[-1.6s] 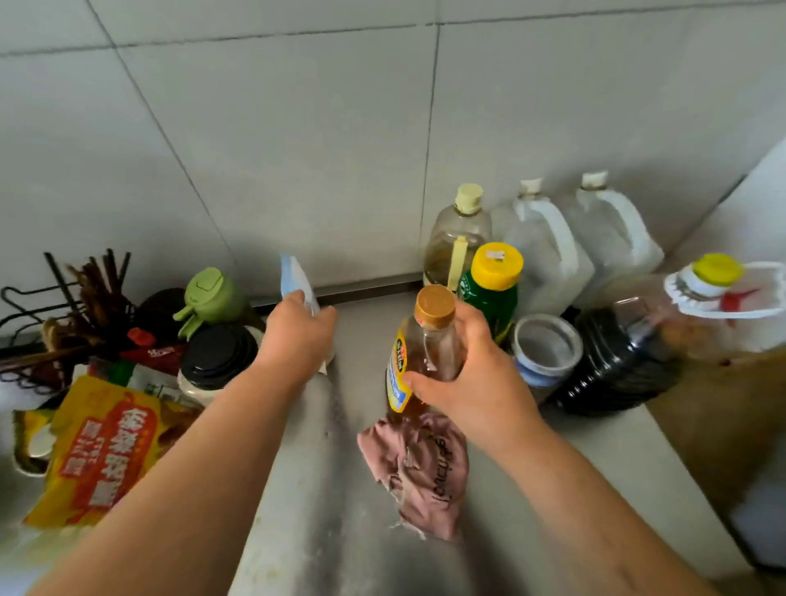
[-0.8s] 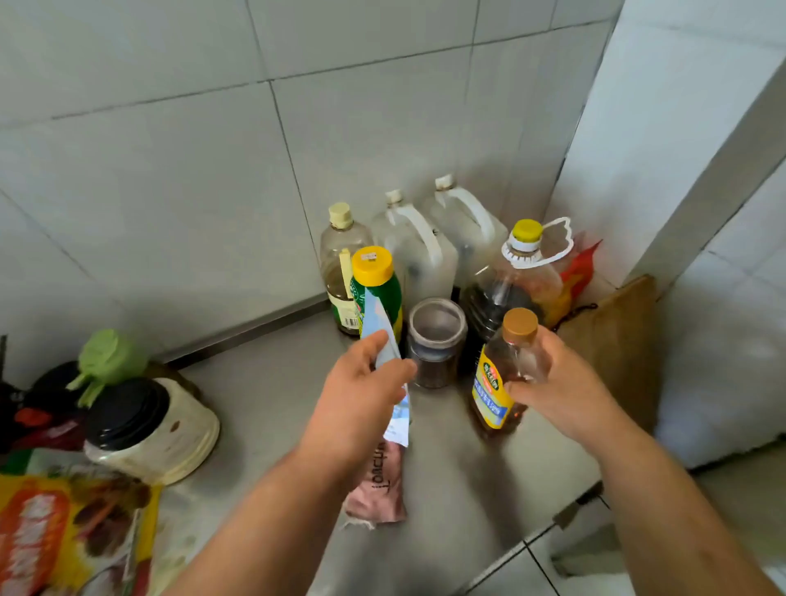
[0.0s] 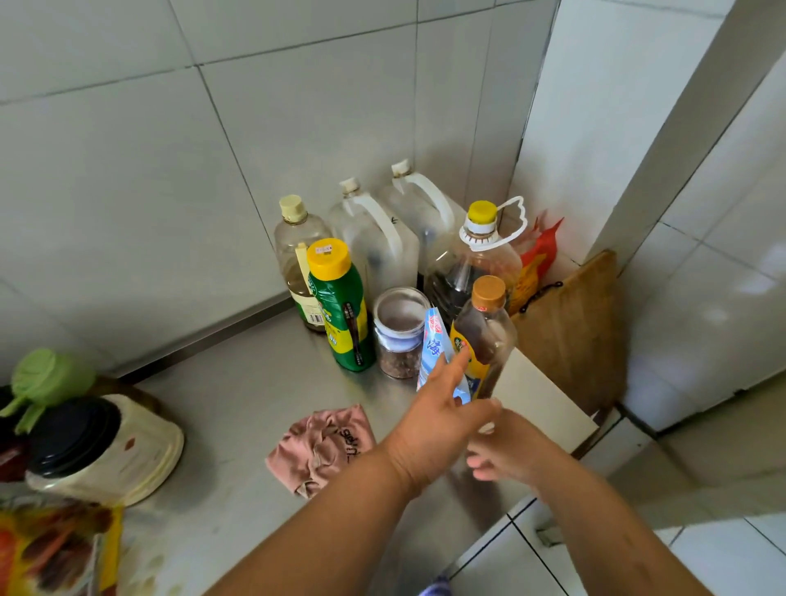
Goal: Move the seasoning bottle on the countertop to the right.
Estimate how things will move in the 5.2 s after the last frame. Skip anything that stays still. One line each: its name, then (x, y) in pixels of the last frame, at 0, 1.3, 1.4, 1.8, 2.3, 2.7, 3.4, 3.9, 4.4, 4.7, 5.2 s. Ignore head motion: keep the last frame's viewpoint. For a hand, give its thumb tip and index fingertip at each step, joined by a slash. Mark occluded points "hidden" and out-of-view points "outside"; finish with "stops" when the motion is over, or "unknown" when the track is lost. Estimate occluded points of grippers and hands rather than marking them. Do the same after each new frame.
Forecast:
blue salt bag: (438, 356) (406, 383) stops
pink cloth: (322, 449) (280, 375) (260, 361) (192, 397) (214, 335) (205, 392) (289, 445) outside outside outside (321, 468)
left hand: (507, 408)/(477, 347) (92, 454)/(93, 433) (65, 446)/(64, 422) (49, 424)/(46, 404) (88, 443)/(83, 417) (87, 446)/(80, 413) (98, 455)/(79, 410) (74, 523)/(66, 473) outside/(88, 550) outside/(116, 550) (130, 559)/(126, 513)
right hand: (459, 435)/(465, 435) (271, 393)/(285, 354) (249, 375)/(264, 338) (198, 417)/(167, 403) (229, 358)/(205, 325) (217, 415)/(189, 384) (287, 469)/(282, 434) outside outside outside (277, 508)/(289, 455)

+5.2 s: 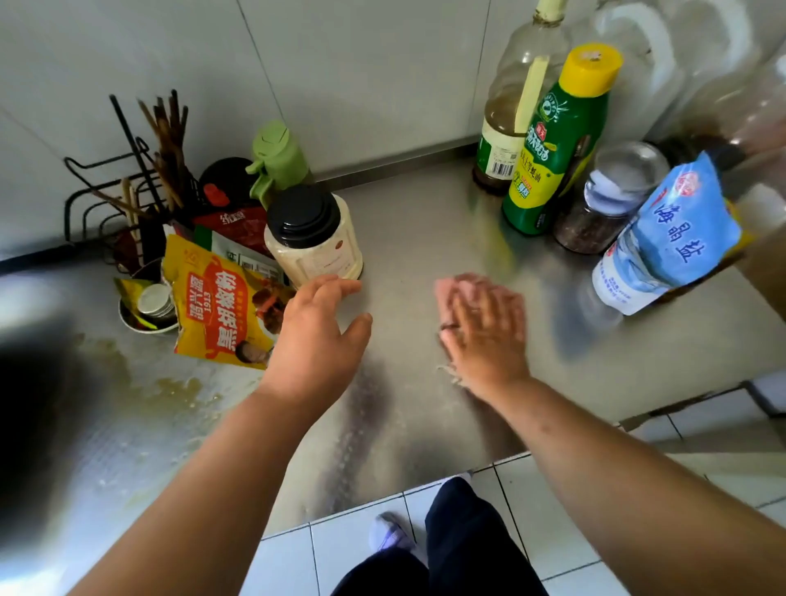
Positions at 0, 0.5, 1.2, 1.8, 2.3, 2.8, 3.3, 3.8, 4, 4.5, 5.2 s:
pink cloth: (479, 313) (487, 260) (428, 311) stops
white jar with black lid: (312, 236) (315, 240) (415, 194) (461, 145) (452, 148) stops
oil dispenser with green lid: (280, 163) (280, 163) (280, 163) (280, 163) (289, 172) (300, 171) (301, 177) (346, 199) (409, 190) (489, 165) (489, 162)
left hand: (365, 311)/(356, 277) (325, 265)/(284, 223) (422, 203)/(380, 167) (370, 192)/(347, 182) (281, 179)/(255, 178) (317, 179)/(289, 179) (303, 197)/(299, 191) (308, 215)/(305, 214) (330, 212)/(324, 210) (343, 211)/(340, 208) (267, 218)/(265, 215)
right hand: (445, 330)/(458, 290) (476, 277)/(481, 251) (397, 245)/(421, 201) (421, 151)/(436, 172) (385, 231)/(399, 227) (377, 252)/(378, 241) (298, 216)/(308, 216) (354, 198)/(363, 222) (422, 187)/(434, 222) (485, 171)/(480, 195) (330, 243)/(364, 224)

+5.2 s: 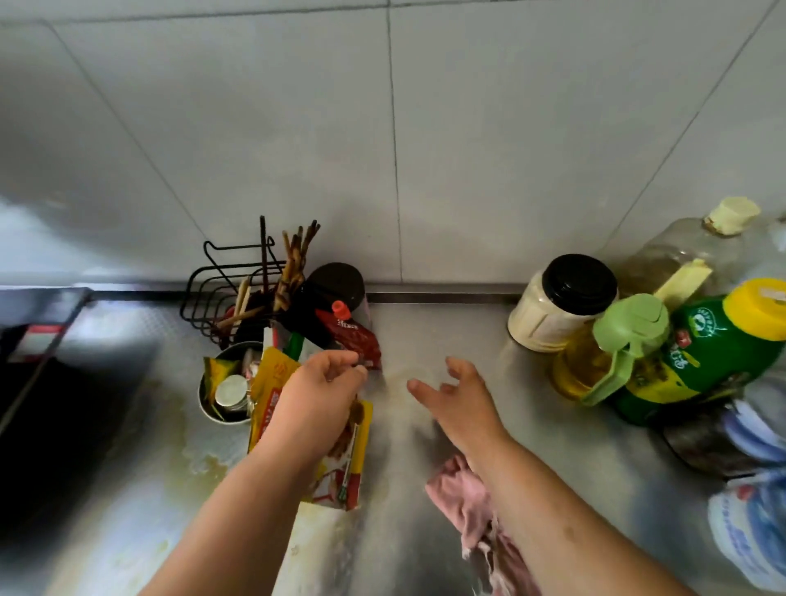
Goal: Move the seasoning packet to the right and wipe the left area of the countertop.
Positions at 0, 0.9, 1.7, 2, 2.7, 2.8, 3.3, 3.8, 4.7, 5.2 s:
pink cloth: (476, 516) (476, 516) (476, 516) (476, 516) (476, 516) (476, 516) (476, 516) (476, 516) (498, 555) (513, 570)
bunch of seasoning packets: (307, 412) (317, 432) (341, 390) (342, 374) (355, 383) (350, 382) (326, 376) (459, 367) (560, 503) (572, 499)
left hand: (359, 360)/(357, 351) (289, 427)/(276, 434) (322, 409)/(330, 426) (340, 405)/(339, 400) (277, 395)/(258, 392) (293, 406)/(281, 396) (337, 422)/(337, 414) (343, 437)/(341, 429) (454, 472)/(490, 490) (445, 486)/(491, 486)
right hand: (409, 378)/(446, 356) (360, 434)/(370, 427) (338, 431)/(342, 412) (342, 413)/(350, 384) (356, 417)/(366, 392) (339, 426)/(355, 392) (333, 407)/(331, 394) (474, 382)/(478, 387) (579, 524)/(570, 511) (589, 501)/(589, 520)

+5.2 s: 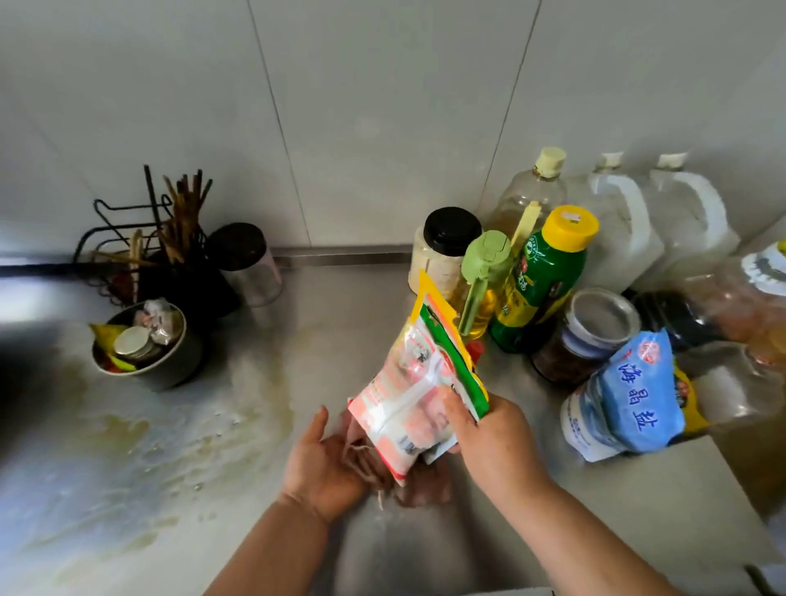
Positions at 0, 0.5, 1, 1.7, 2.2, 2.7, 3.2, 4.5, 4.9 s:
pink cloth: (391, 465) (355, 410) (370, 385) (388, 424) (481, 414) (547, 409) (501, 415) (325, 281) (312, 299)
bunch of seasoning packets: (420, 383) (437, 341) (438, 360) (463, 361) (535, 373) (546, 368) (528, 383) stops
left hand: (337, 407)/(378, 404) (359, 368)/(386, 351) (362, 345)/(392, 359) (367, 382)/(386, 383) (426, 360)/(455, 368) (488, 366)/(502, 368) (451, 368)/(483, 386) (258, 293)/(255, 272) (275, 266)/(243, 228)
right hand: (438, 387)/(433, 397) (457, 355)/(458, 357) (456, 368)/(470, 410) (492, 361)/(496, 384) (542, 400)/(565, 381) (550, 425)/(547, 424) (500, 390)/(460, 400) (329, 290)/(350, 261) (317, 359)/(316, 333)

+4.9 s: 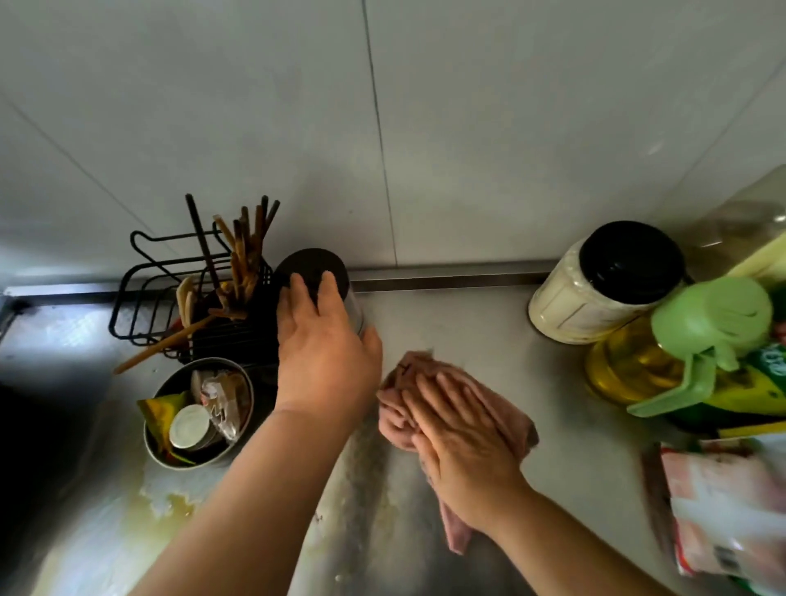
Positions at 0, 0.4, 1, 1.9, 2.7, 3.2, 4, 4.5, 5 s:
pink cloth: (452, 424) (437, 367) (543, 479) (371, 361) (287, 586) outside (397, 549) (518, 462) (490, 540)
clear jar with dark lid: (317, 289) (334, 293) (513, 285) (508, 291) stops
left hand: (366, 319)/(320, 265) (370, 338)/(347, 283) (536, 343)/(523, 270) (317, 431)/(319, 376) outside outside outside/(314, 591) outside/(283, 563) (200, 533)/(169, 494)
right hand: (418, 433)/(411, 390) (395, 386)/(402, 321) (489, 445)/(491, 429) (331, 384)/(315, 328) (228, 568)/(239, 509) outside (327, 576)/(356, 486) (472, 451)/(498, 403) (469, 535)/(472, 475)

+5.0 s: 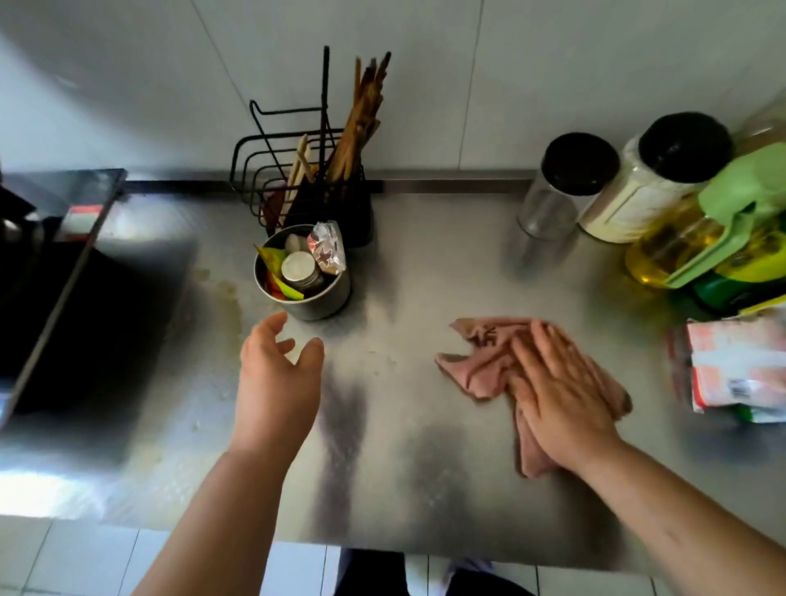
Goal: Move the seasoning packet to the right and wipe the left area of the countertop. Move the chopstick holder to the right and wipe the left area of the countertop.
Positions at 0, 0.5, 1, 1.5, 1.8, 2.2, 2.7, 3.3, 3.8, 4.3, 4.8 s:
pink cloth: (534, 381) (392, 362) (418, 373) (532, 409) (559, 419) (553, 383) (487, 289) (452, 231) (375, 235) (369, 310) (498, 332)
metal cup holding small items: (303, 273) (304, 270) (340, 272) (560, 262) (594, 260) stops
black wire chopstick holder: (307, 182) (307, 182) (307, 182) (307, 182) (307, 182) (307, 182) (307, 182) (308, 182) (249, 151) (343, 188) (461, 188)
left hand: (314, 335)/(284, 311) (259, 273)/(276, 285) (297, 287)/(316, 282) (529, 275)/(546, 281) (578, 286)/(582, 282) (434, 288)/(437, 284) (248, 193)/(247, 203) (260, 160)/(266, 175) (197, 152)/(218, 169) (298, 184)/(304, 199) (424, 168)/(423, 186)
right hand: (518, 374)/(520, 337) (365, 370)/(367, 340) (424, 365)/(424, 356) (561, 401)/(561, 399) (598, 407)/(591, 404) (547, 361)/(549, 323) (441, 291)/(455, 256) (407, 221)/(412, 192) (316, 226)/(313, 201) (336, 328)/(315, 303) (467, 347)/(448, 318)

